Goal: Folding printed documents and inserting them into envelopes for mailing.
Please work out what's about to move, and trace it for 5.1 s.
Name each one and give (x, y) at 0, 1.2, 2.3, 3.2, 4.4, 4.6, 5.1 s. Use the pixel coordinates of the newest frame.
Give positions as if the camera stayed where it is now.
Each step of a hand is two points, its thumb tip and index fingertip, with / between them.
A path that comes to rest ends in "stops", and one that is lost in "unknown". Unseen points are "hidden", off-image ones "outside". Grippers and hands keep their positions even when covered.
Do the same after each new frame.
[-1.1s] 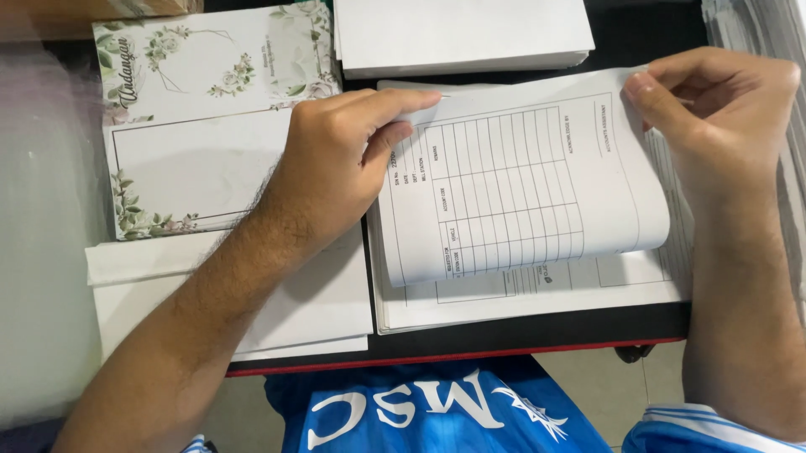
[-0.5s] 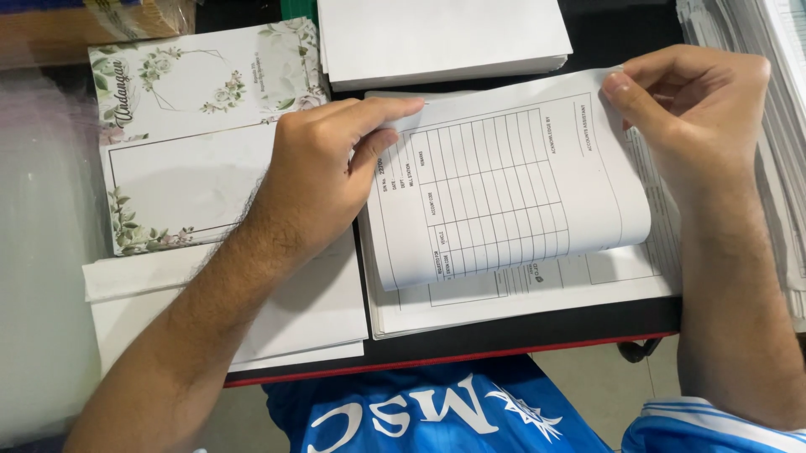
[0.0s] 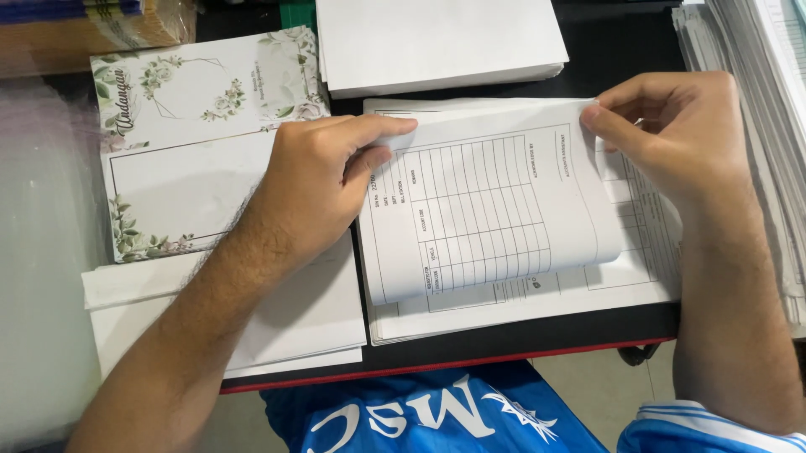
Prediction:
printed form sheet with table: (481, 205) (474, 219) (474, 224) (461, 228) stops
left hand: (385, 152)/(411, 123) (372, 174)/(407, 161) (426, 234)/(454, 191) (433, 267)/(453, 197) (403, 318)/(450, 194) (400, 323)/(451, 195) (382, 328)/(449, 193)
right hand: (581, 114)/(586, 116) (573, 147)/(539, 146) (536, 206)/(526, 160) (446, 276)/(499, 175) (528, 294)/(504, 133) (563, 293)/(535, 130) (552, 294)/(544, 136)

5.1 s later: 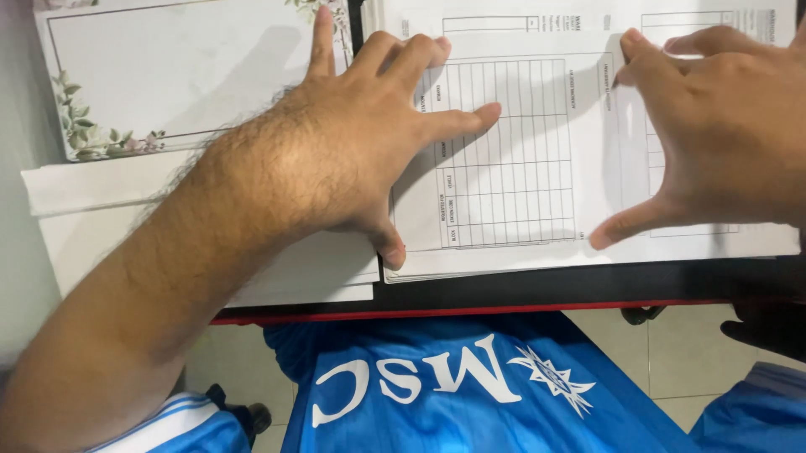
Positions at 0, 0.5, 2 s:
printed form sheet with table: (506, 154) (475, 161) (497, 159)
left hand: (397, 269)/(494, 107) (406, 268)/(470, 111) (388, 282)/(458, 72)
right hand: (599, 245)/(623, 39) (418, 257)/(440, 36) (610, 250)/(615, 38)

